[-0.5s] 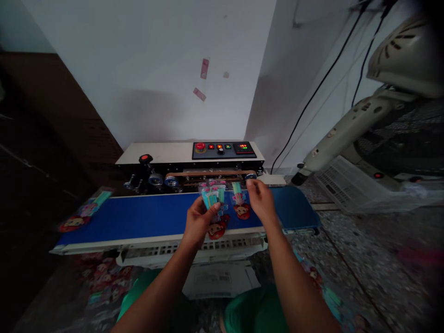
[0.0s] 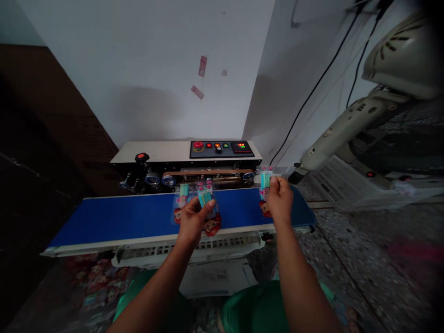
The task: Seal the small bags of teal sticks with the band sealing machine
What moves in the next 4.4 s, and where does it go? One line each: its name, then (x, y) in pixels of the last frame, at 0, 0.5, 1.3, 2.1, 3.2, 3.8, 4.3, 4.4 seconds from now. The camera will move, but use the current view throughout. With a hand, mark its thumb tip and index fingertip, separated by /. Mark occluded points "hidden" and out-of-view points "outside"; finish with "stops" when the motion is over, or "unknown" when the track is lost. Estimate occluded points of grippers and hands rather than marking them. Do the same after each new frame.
bunch of small bags of teal sticks: (207, 207) (214, 209) (210, 209) (211, 203) (225, 202) hidden hidden hidden
small bag of teal sticks: (265, 191) (250, 195) (164, 205) hidden hidden hidden hidden hidden
small bag of teal sticks: hidden hidden (269, 192) (208, 185) (208, 185) hidden hidden hidden
left hand: (215, 203)/(213, 199) (220, 207)/(215, 201) (216, 203)/(215, 197) (216, 202)/(215, 193) (225, 217)/(225, 204) outside outside/(323, 327) outside/(327, 330)
right hand: (274, 180)/(268, 180) (260, 183)/(261, 180) (276, 183)/(276, 182) (220, 198)/(216, 203) (293, 193)/(287, 191) outside outside outside

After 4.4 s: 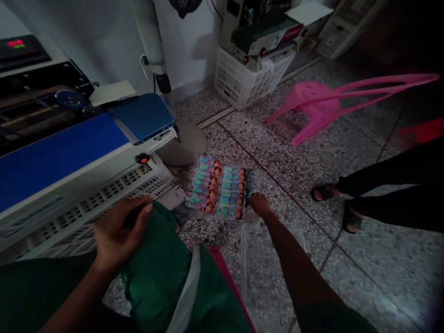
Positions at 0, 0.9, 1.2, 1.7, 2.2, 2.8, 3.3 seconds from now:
large bunch of small bags of teal sticks: hidden (250, 186) (250, 188) (250, 191) (254, 205) (226, 196) (201, 215)
left hand: (151, 213)/(151, 200) (153, 209)/(155, 198) (153, 208)/(156, 197) (154, 208)/(157, 197) (159, 207)/(161, 197) (224, 220)/(221, 182) (215, 230)/(211, 206)
right hand: (252, 203)/(250, 201) (252, 197)/(248, 192) (252, 203)/(249, 198) (250, 202)/(249, 202) (263, 205)/(259, 204) (240, 196)/(236, 193) (207, 206)/(213, 203)

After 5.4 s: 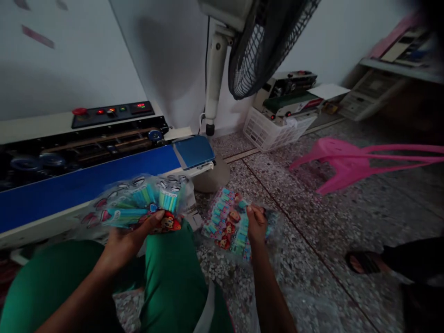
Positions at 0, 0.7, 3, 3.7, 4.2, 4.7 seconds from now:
large bunch of small bags of teal sticks: hidden (72, 172) (82, 156) (70, 159) (54, 155) (80, 165)
small bag of teal sticks: (242, 215) (177, 146) hidden hidden hidden hidden
small bag of teal sticks: hidden hidden (120, 135) (163, 143) (112, 154) (14, 173)
right hand: (250, 210)/(247, 209) (179, 139)/(181, 143) (132, 133)/(129, 136) (172, 143)/(174, 144) (96, 141)/(96, 141) (163, 134)/(165, 136)

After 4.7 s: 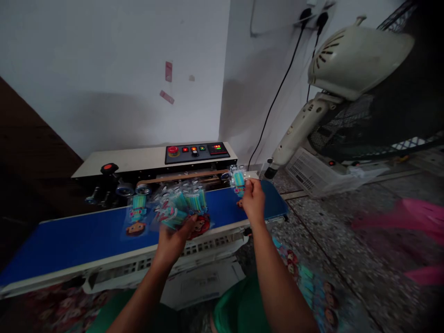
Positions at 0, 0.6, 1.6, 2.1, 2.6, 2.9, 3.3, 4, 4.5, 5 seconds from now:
large bunch of small bags of teal sticks: (180, 208) (180, 206) (181, 206) (179, 206) (177, 204) (176, 205) (174, 207) (176, 208) (171, 205) (178, 207)
small bag of teal sticks: (239, 184) (220, 196) (220, 196) hidden hidden hidden hidden hidden hidden hidden
small bag of teal sticks: hidden hidden (209, 190) (244, 190) (204, 199) (169, 208) (117, 221) hidden hidden hidden
small bag of teal sticks: hidden hidden hidden hidden hidden hidden (217, 192) (224, 195) (175, 206) (99, 223)
left hand: (196, 217)/(195, 212) (193, 215)/(193, 210) (194, 214)/(194, 208) (193, 215)/(193, 210) (189, 212)/(189, 206) (189, 213)/(189, 206) (188, 214)/(187, 211) (190, 214)/(189, 211) (187, 213)/(186, 207) (191, 214)/(190, 207)
right hand: (249, 182)/(245, 182) (224, 182)/(222, 180) (218, 186)/(215, 189) (252, 186)/(252, 188) (200, 196)/(196, 193) (202, 195)/(205, 198) (239, 179)/(235, 182) (231, 178)/(232, 179) (198, 196)/(197, 199) (218, 188)/(215, 191)

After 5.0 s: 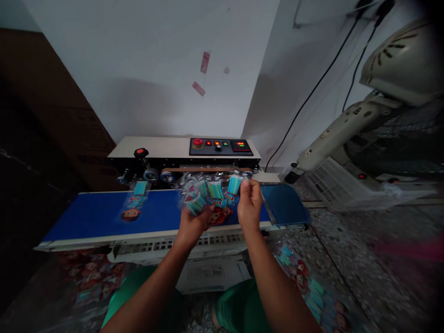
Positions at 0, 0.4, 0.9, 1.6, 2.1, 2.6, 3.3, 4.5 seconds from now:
small bag of teal sticks: (232, 190) (259, 189) (248, 186) (176, 202) (176, 202) hidden hidden hidden
small bag of teal sticks: hidden hidden hidden hidden (265, 188) (234, 195) (234, 195) hidden
left hand: (216, 206)/(214, 199) (215, 204)/(212, 200) (213, 205)/(210, 199) (215, 205)/(212, 197) (217, 210)/(217, 203) (220, 211)/(221, 206) (215, 208)/(214, 205) (213, 208)/(208, 199)
right hand: (245, 184)/(241, 187) (268, 180)/(261, 181) (256, 181)/(258, 178) (228, 190)/(224, 191) (275, 184)/(275, 184) (238, 180)/(234, 177) (255, 182)/(249, 181) (259, 181)/(251, 179)

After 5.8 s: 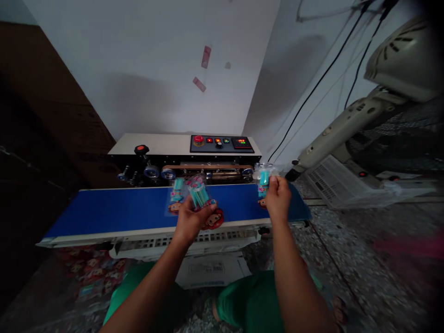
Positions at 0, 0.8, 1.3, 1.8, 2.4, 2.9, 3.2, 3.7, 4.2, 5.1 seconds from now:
large bunch of small bags of teal sticks: (201, 198) (208, 199) (203, 199) (208, 200) (254, 189) (254, 186) (235, 200) (235, 200) hidden hidden
small bag of teal sticks: (264, 186) (219, 184) (219, 184) (219, 184) hidden hidden hidden hidden hidden hidden
small bag of teal sticks: hidden hidden (240, 188) (258, 186) (199, 189) (199, 189) (199, 189) hidden hidden hidden
left hand: (216, 206)/(210, 198) (221, 209)/(216, 200) (214, 201)/(211, 199) (217, 203)/(215, 202) (219, 205)/(215, 195) (223, 210)/(221, 201) (232, 223)/(229, 210) outside outside/(302, 322) outside/(310, 319)
right hand: (272, 179)/(268, 179) (221, 194)/(212, 190) (252, 182)/(245, 183) (265, 182)/(263, 184) (263, 180)/(257, 180) (262, 180)/(261, 180) (299, 200)/(293, 195) outside outside/(374, 331) outside

